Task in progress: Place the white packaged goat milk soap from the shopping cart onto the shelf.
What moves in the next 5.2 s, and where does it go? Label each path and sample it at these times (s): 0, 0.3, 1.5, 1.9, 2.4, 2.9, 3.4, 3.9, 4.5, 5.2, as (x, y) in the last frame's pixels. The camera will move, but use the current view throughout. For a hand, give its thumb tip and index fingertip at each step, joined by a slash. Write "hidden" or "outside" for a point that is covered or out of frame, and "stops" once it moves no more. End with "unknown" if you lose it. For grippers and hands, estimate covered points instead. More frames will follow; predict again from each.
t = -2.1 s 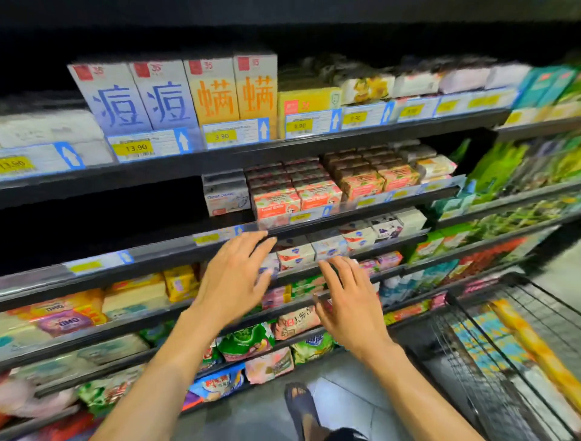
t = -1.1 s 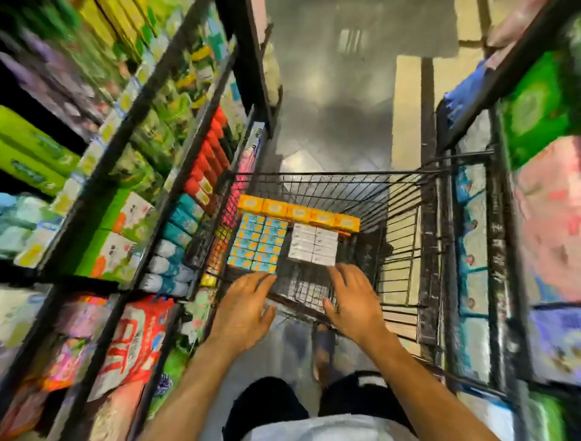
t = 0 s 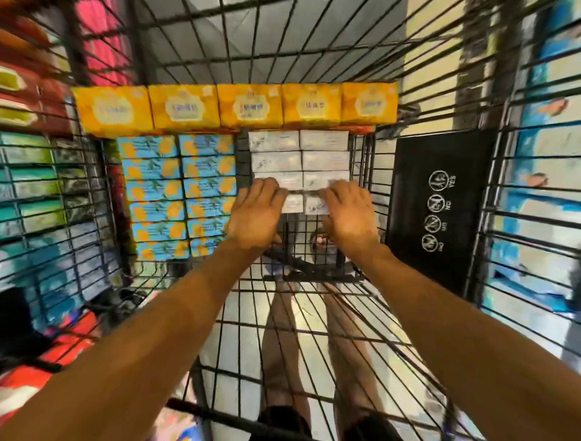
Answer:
white Goat Soap box: (283, 203) (264, 225) hidden hidden hidden hidden hidden hidden hidden hidden
white Goat Soap box: (322, 204) (332, 229) hidden hidden hidden hidden hidden hidden hidden hidden
left hand: (270, 238)/(277, 194) (257, 243)/(256, 210) unknown
right hand: (331, 221)/(327, 196) (326, 241)/(333, 221) unknown

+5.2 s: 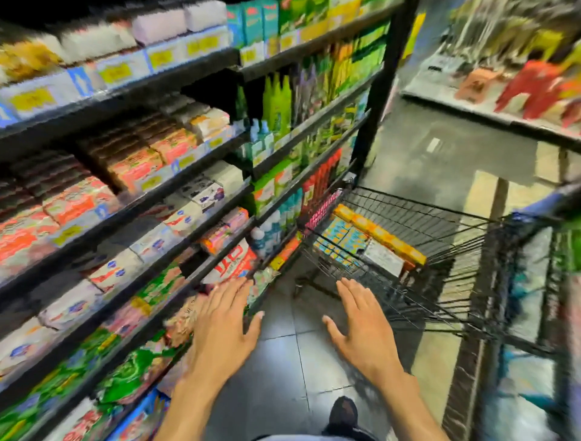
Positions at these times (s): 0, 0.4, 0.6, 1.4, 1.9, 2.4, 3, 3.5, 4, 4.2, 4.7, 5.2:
white Goat Soap box: hidden (375, 257) (375, 257) (375, 257) (375, 257) (375, 255) (367, 211) (312, 251) (193, 366) (91, 423) outside outside
white Goat Soap box: hidden (391, 268) (391, 268) (391, 268) (391, 268) (389, 267) (411, 233) (366, 234) (264, 281) (201, 314) (57, 379) (27, 344)
left hand: (258, 313)/(248, 286) (387, 274)/(375, 256) (410, 256)/(399, 241) (392, 225)/(388, 222) (373, 257)/(375, 254) (372, 257)/(374, 253) (362, 216)/(359, 207) (306, 249)/(304, 249) (184, 369)/(180, 361) (88, 426)/(80, 413) outside outside
right hand: (324, 317)/(338, 287) (437, 286)/(449, 268) (447, 278)/(461, 262) (412, 244)/(423, 243) (391, 271)/(394, 268) (389, 275)/(394, 268) (413, 234)/(418, 229) (367, 235)/(363, 232) (265, 279)/(260, 272) (202, 312)/(199, 302) (59, 373)/(64, 360) (23, 344)/(36, 320)

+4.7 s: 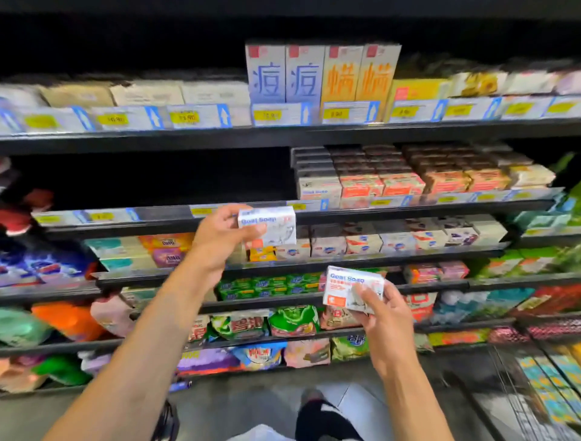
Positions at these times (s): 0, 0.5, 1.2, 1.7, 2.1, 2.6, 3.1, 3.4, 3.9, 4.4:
white Goat Soap box: (267, 227) (263, 166) (276, 157) (278, 158) (278, 152) stops
white Goat Soap box: (354, 290) (327, 254) (328, 256) (321, 249) (299, 219) (270, 167) (276, 165) stops
left hand: (264, 232)/(254, 217) (260, 167)/(254, 154) (271, 159)/(267, 148) (269, 164)/(268, 146) (290, 228)/(295, 206) (263, 170)/(263, 153) (270, 170)/(268, 154) (272, 167)/(268, 154) (273, 168)/(268, 155) (266, 206)/(267, 186)
right hand: (358, 288)/(360, 282) (328, 253)/(334, 244) (331, 257)/(337, 247) (324, 249)/(330, 239) (302, 221)/(313, 205) (297, 233)/(305, 213) (302, 238)/(305, 216) (303, 239)/(305, 218) (303, 241)/(306, 217) (314, 262)/(326, 237)

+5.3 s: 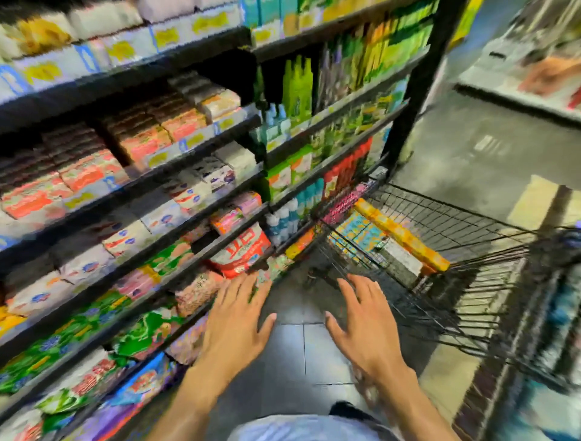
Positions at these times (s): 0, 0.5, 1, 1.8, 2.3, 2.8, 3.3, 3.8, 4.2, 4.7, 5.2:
white Goat Soap box: hidden (395, 249) (395, 249) (397, 251) (401, 243) (388, 202) (315, 220) (170, 301) outside outside outside
white Goat Soap box: hidden (411, 264) (411, 264) (407, 266) (418, 258) (432, 227) (374, 218) (248, 247) (85, 293) (1, 283) (9, 286)
left hand: (274, 317)/(266, 286) (386, 258)/(381, 241) (405, 231)/(405, 224) (391, 252)/(393, 249) (396, 245)/(397, 243) (391, 201)/(380, 199) (310, 222)/(305, 217) (167, 307)/(162, 299) outside outside outside
right hand: (327, 316)/(341, 287) (428, 275)/(444, 264) (431, 253)/(447, 254) (406, 276)/(413, 266) (414, 259)/(419, 260) (433, 229)/(440, 227) (377, 219)/(374, 213) (249, 245)/(246, 239) (85, 297)/(84, 283) outside/(20, 267) (9, 292)/(20, 270)

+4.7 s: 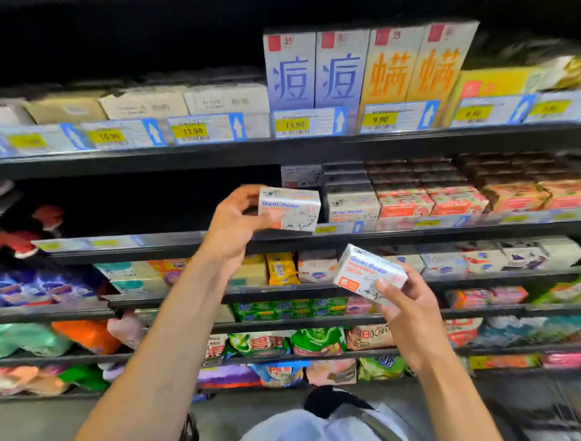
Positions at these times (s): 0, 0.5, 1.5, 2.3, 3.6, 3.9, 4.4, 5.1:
white Goat Soap box: (289, 209) (299, 183) (302, 183) (301, 177) (301, 177) (301, 177) (301, 177) hidden
white Goat Soap box: (369, 275) (354, 273) (350, 258) (297, 199) (302, 192) stops
left hand: (282, 217)/(271, 195) (291, 190)/(283, 174) (292, 187)/(282, 168) (285, 210)/(284, 186) (293, 200)/(288, 176) (290, 226)/(288, 201) (366, 384)/(364, 340) outside
right hand: (377, 285)/(379, 267) (360, 282)/(365, 264) (359, 264)/(367, 243) (339, 253)/(341, 234) (341, 260)/(338, 236) (346, 266)/(346, 240) (444, 409)/(469, 375) outside

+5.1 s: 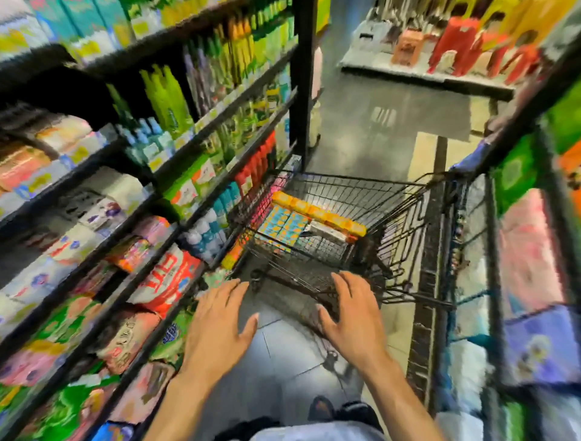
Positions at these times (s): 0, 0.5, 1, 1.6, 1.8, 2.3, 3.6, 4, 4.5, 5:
white Goat Soap box: (319, 228) (319, 228) (319, 228) (319, 228) (321, 229) (317, 215) (70, 369) outside outside outside
white Goat Soap box: (337, 235) (337, 235) (337, 235) (337, 235) (334, 235) (340, 227) (184, 261) (11, 404) outside outside
left hand: (257, 314)/(245, 287) (314, 224)/(308, 212) (317, 208)/(318, 201) (316, 233)/(318, 224) (314, 228)/(318, 224) (315, 218)/(315, 213) (66, 380)/(60, 368) outside outside outside
right hand: (319, 305)/(335, 277) (348, 238)/(363, 225) (339, 217)/(350, 213) (334, 240)/(341, 233) (334, 244)/(340, 234) (336, 229)/(342, 228) (187, 264)/(179, 253) (0, 413)/(2, 387) outside outside

